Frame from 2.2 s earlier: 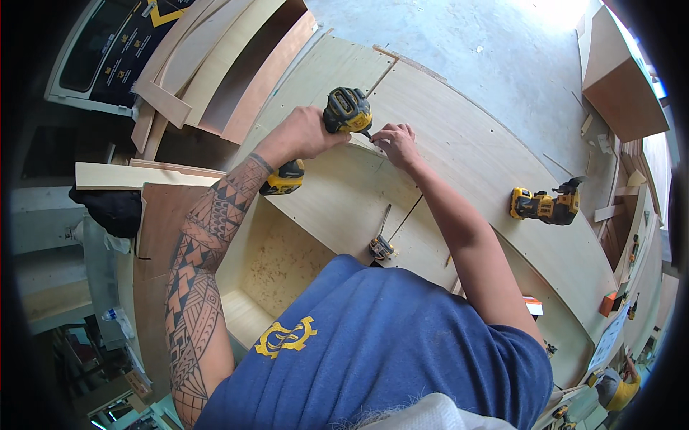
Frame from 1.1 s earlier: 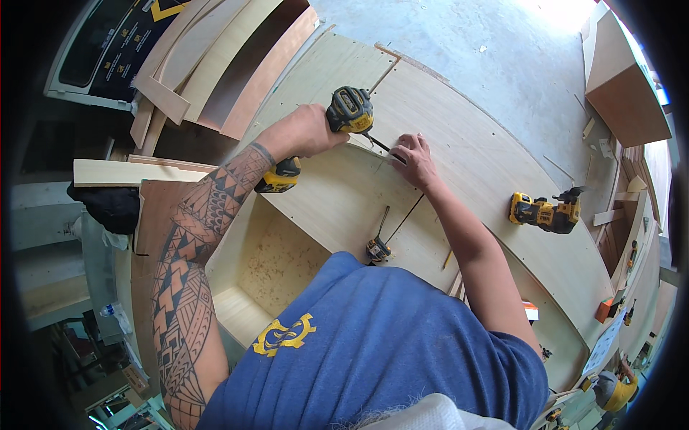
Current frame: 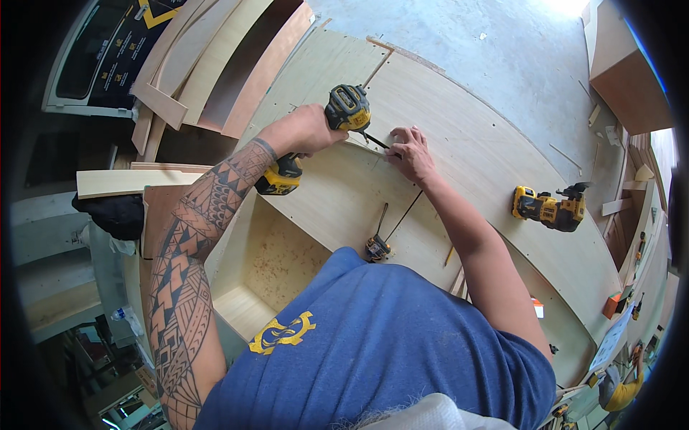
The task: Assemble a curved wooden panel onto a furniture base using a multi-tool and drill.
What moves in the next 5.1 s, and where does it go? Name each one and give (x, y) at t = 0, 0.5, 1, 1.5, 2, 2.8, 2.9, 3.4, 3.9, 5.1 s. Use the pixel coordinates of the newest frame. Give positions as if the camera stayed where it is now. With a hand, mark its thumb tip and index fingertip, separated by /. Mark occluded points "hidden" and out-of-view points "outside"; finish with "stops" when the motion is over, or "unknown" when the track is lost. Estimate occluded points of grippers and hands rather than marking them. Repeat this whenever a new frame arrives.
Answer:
yellow and black impact driver: (326, 127) (330, 129) (325, 133) (325, 136) (256, 135) (277, 260) (280, 259) (298, 258) (295, 267) (295, 271)
left hand: (344, 133)/(323, 138) (346, 135)/(326, 140) (341, 140)/(328, 137) (343, 139)/(326, 145) (274, 124)/(268, 136) (289, 255)/(269, 255) (292, 254)/(269, 253) (309, 254)/(291, 253) (308, 259)/(302, 259) (294, 254)/(302, 250)
right hand: (388, 156)/(389, 150) (387, 156)/(388, 151) (387, 157)/(389, 151) (388, 155)/(390, 150) (389, 158)/(391, 148) (392, 161)/(386, 142) (394, 162)/(388, 142) (401, 165)/(392, 142) (442, 246)/(444, 234) (527, 298)/(534, 297)

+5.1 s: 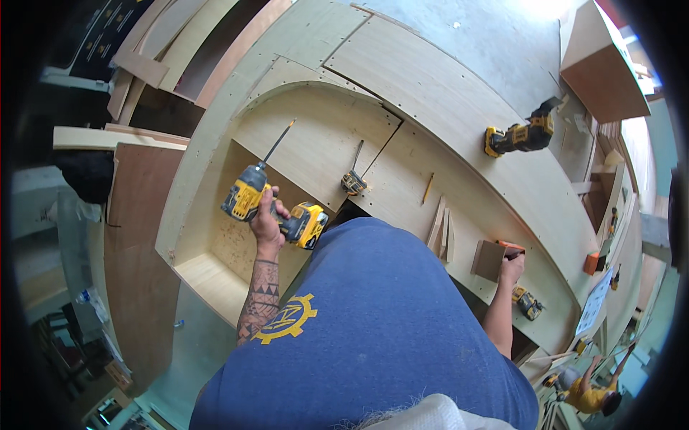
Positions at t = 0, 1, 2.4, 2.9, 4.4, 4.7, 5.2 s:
yellow and black impact driver: (267, 207) (281, 189) (283, 173) (271, 167) (418, 267) (375, 301) (351, 314)
left hand: (267, 187)/(275, 187) (280, 169)/(288, 172) (284, 157)/(296, 161) (274, 154)/(286, 160) (430, 269)/(427, 260) (392, 286)/(387, 284) (367, 307)/(363, 315)
right hand: (506, 252)/(513, 251) (512, 256)/(517, 257) (352, 93)/(353, 91) (509, 244)/(511, 247) (593, 262)/(594, 262) (598, 252)/(598, 250) (589, 250)/(589, 249)

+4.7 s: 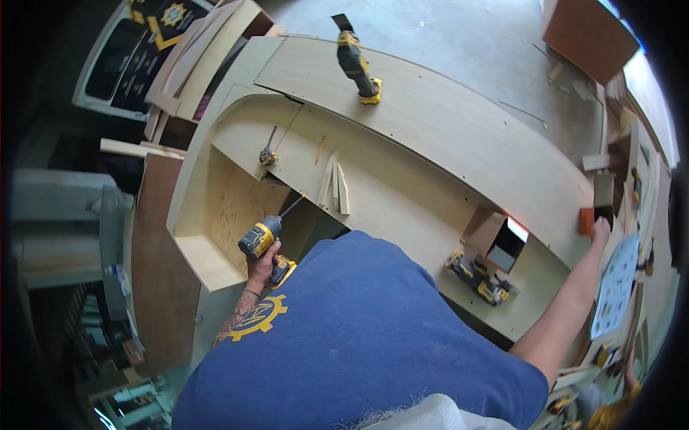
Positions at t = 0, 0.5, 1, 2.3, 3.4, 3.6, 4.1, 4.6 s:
yellow and black impact driver: (266, 247) (262, 268) (252, 255) hidden (248, 250) (243, 226) (235, 169) (229, 162)
yellow and black oscillating multi-tool: (356, 67) (356, 67) (356, 67) (575, 184) (595, 258) (575, 250) stops
left hand: (282, 235)/(281, 235) (278, 264)/(276, 273) (279, 253)/(279, 256) (296, 228)/(293, 233) (258, 236)/(258, 246) (246, 215)/(250, 214) (236, 161)/(243, 159) (229, 151)/(238, 154)
right hand: (608, 218)/(609, 218) (595, 218)/(597, 218) (602, 190)/(604, 185) (540, 176)/(559, 180) (586, 258)/(583, 256) (506, 165)/(509, 159) (272, 100)/(275, 98) (260, 100)/(265, 99)

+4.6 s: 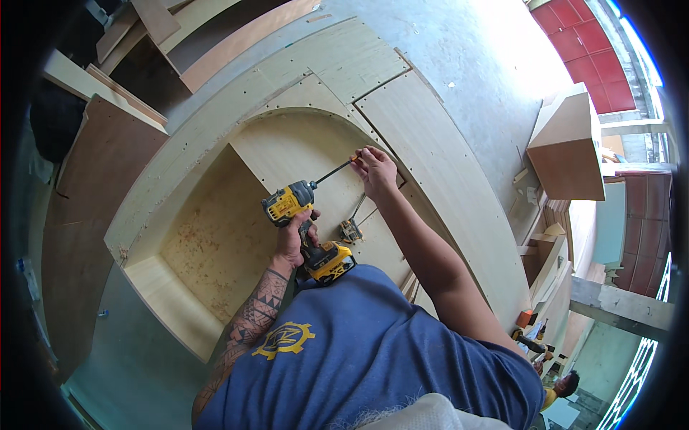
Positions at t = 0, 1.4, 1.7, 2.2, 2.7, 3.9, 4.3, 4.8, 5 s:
yellow and black impact driver: (300, 220) (304, 192) (305, 188) (307, 186) (310, 185) (313, 183) (315, 183) stops
left hand: (308, 208)/(316, 212) (311, 180)/(322, 186) (312, 179)/(322, 185) (313, 178)/(320, 186) (315, 178)/(321, 186) (319, 172)/(325, 180) stops
right hand: (364, 145)/(365, 145) (351, 128)/(348, 131) (352, 132)/(352, 133) (375, 142)/(374, 133) stops

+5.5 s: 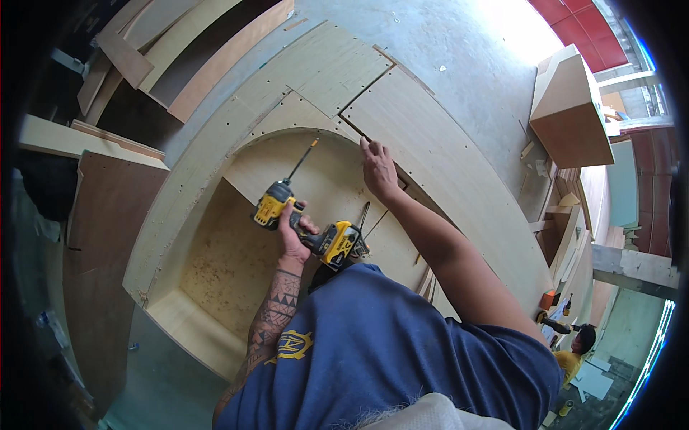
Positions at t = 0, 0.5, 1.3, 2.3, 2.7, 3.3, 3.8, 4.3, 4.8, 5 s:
yellow and black impact driver: (295, 220) (230, 261) (259, 262) (266, 265) stops
yellow pencil: (417, 258) (417, 258) (417, 258) (426, 240) (366, 177) (348, 147) (354, 150) (363, 155) (358, 152) (356, 152)
left hand: (286, 200)/(302, 202) (240, 246)/(229, 244) (275, 250)/(268, 257) (412, 248)/(409, 236) (341, 177)/(338, 181) (330, 141)/(324, 139) (335, 145)/(330, 143) (342, 149)/(339, 147) (338, 145)/(334, 144) (337, 145)/(332, 144)
right hand: (369, 159)/(364, 144) (378, 216)/(383, 195) (439, 214)/(450, 192) (467, 167)/(486, 159) (469, 171)/(487, 162) unknown

